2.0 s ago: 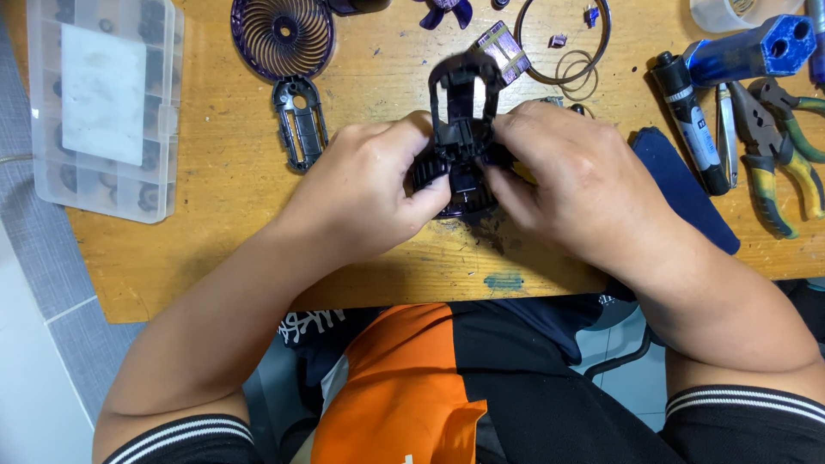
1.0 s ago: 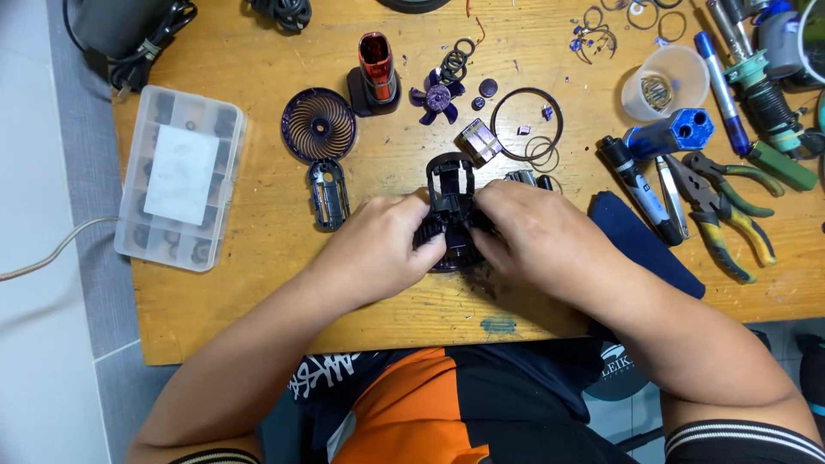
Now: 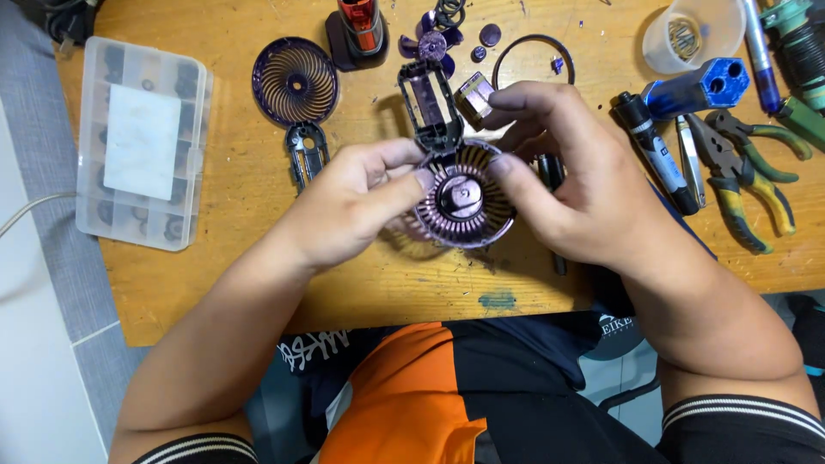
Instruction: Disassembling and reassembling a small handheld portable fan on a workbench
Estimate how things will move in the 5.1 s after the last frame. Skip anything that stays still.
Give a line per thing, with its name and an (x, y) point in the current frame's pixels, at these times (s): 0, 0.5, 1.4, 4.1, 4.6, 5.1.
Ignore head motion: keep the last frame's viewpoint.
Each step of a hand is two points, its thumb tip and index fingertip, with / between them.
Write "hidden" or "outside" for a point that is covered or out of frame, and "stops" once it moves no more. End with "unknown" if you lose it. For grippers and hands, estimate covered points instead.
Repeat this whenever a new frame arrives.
purple fan housing with handle: (454, 174) (428, 121) (438, 175) (440, 192) stops
left hand: (434, 182)/(452, 178) (413, 164)/(416, 119) (429, 220)/(401, 234) (442, 222)/(413, 224) (446, 229)/(411, 231) (441, 218)/(415, 220)
right hand: (500, 161)/(498, 101) (475, 237)/(509, 91) (548, 105)/(545, 39) unknown

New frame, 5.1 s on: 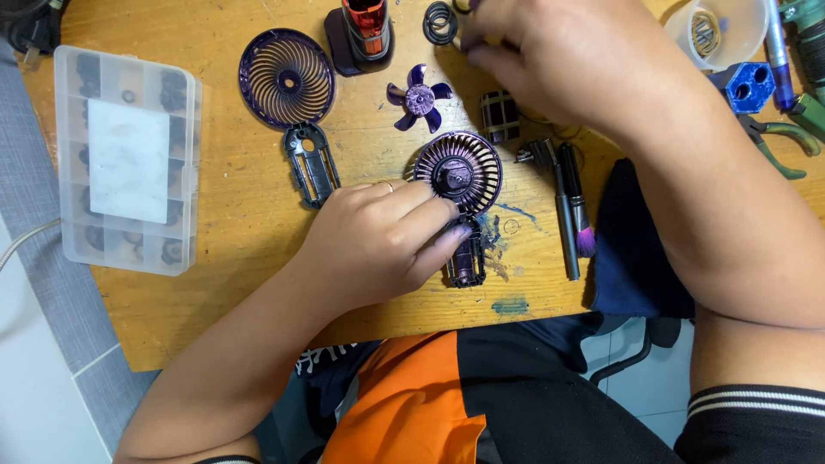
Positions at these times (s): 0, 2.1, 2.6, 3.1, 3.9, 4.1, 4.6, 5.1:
purple fan housing with handle: (458, 196) (458, 192) (458, 193) (459, 197) (465, 212) stops
black O-ring: (463, 5) (446, 82) stops
left hand: (462, 224)/(434, 227) (462, 230)/(423, 236) (461, 227)/(424, 234) (460, 221)/(435, 221) (475, 132)/(468, 107) (490, 143)/(480, 125) (484, 129)/(475, 128) (460, 111)/(458, 101)

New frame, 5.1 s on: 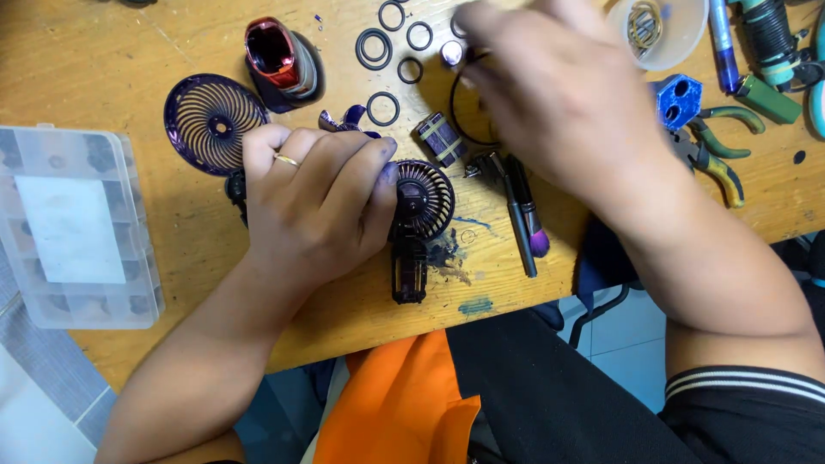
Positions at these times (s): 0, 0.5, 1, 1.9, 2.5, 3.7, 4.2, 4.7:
navy blue cloth: (601, 251) (622, 247) (798, 162) (786, 124) stops
purple block with yellow stripes: (440, 139) (440, 139) (439, 144) (496, 112) (495, 89) stops
left hand: (389, 166)/(388, 150) (422, 171)/(414, 133) (456, 156)/(426, 108) (504, 130)/(491, 75) (490, 128)/(476, 56) (404, 182)/(401, 171) (403, 178)/(401, 165) (401, 175)/(398, 160)
right hand: (477, 59)/(464, 27) (592, 300)/(601, 241) (801, 186)/(796, 179) (686, 204)/(701, 188) (558, 230)/(563, 211) (538, 152)/(516, 125) (537, 150)/(523, 129) (547, 150)/(538, 146)

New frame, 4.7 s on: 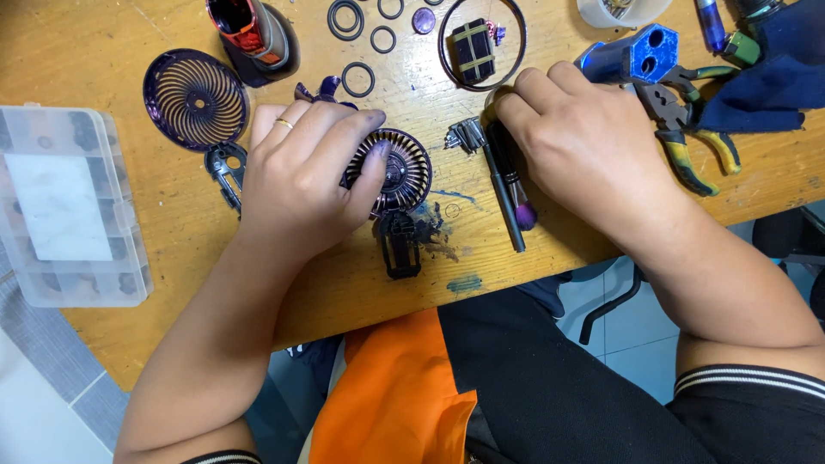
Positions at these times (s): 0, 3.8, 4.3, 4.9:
thick black O-ring: (346, 19) (346, 19) (339, 20) (397, 86)
left hand: (379, 137)/(375, 121) (329, 119)/(326, 106) (333, 116)/(321, 112) (347, 111)/(347, 83)

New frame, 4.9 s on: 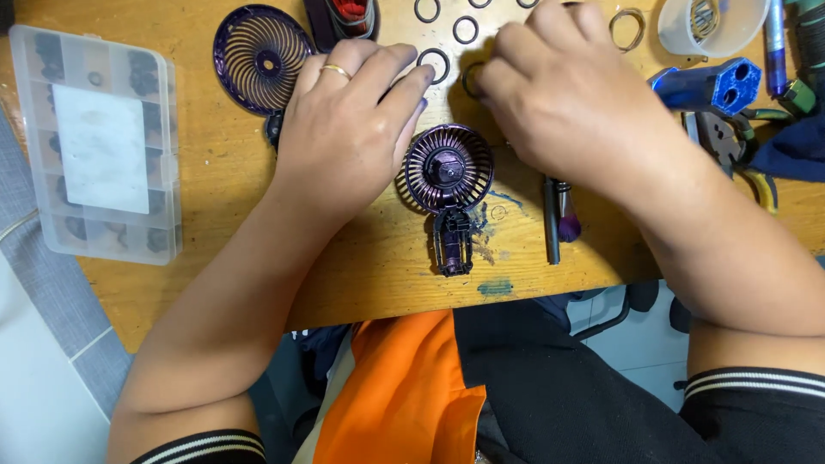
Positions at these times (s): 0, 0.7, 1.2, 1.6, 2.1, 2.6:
black O-ring: (433, 66) (454, 66) (461, 79) stops
left hand: (418, 97)/(426, 69) (445, 65)/(442, 73) (458, 92)/(456, 79) (465, 89)/(460, 87) (465, 84)/(453, 90) (457, 92)/(456, 79)
right hand: (481, 83)/(506, 78) (483, 95)/(498, 76) (489, 89)/(502, 82) (494, 91)/(500, 83) (489, 91)/(499, 85) (629, 175)/(640, 145)

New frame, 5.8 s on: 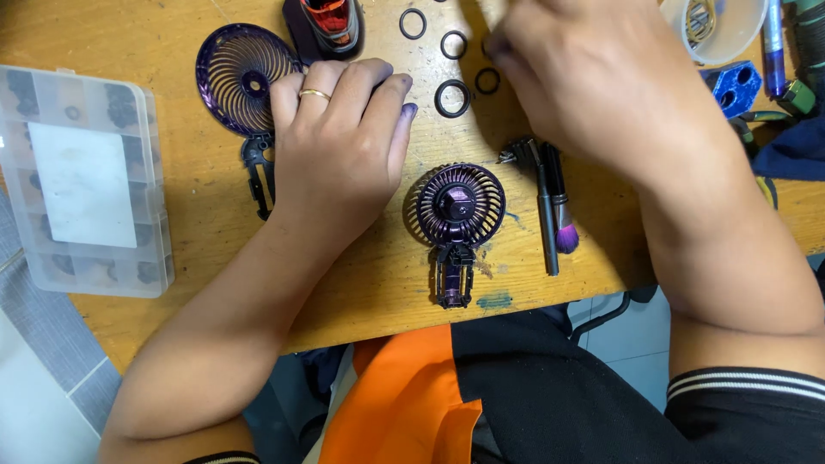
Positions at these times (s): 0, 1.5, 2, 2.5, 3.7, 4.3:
right hand: (510, 47)/(535, 48) (495, 78)/(511, 76) unknown

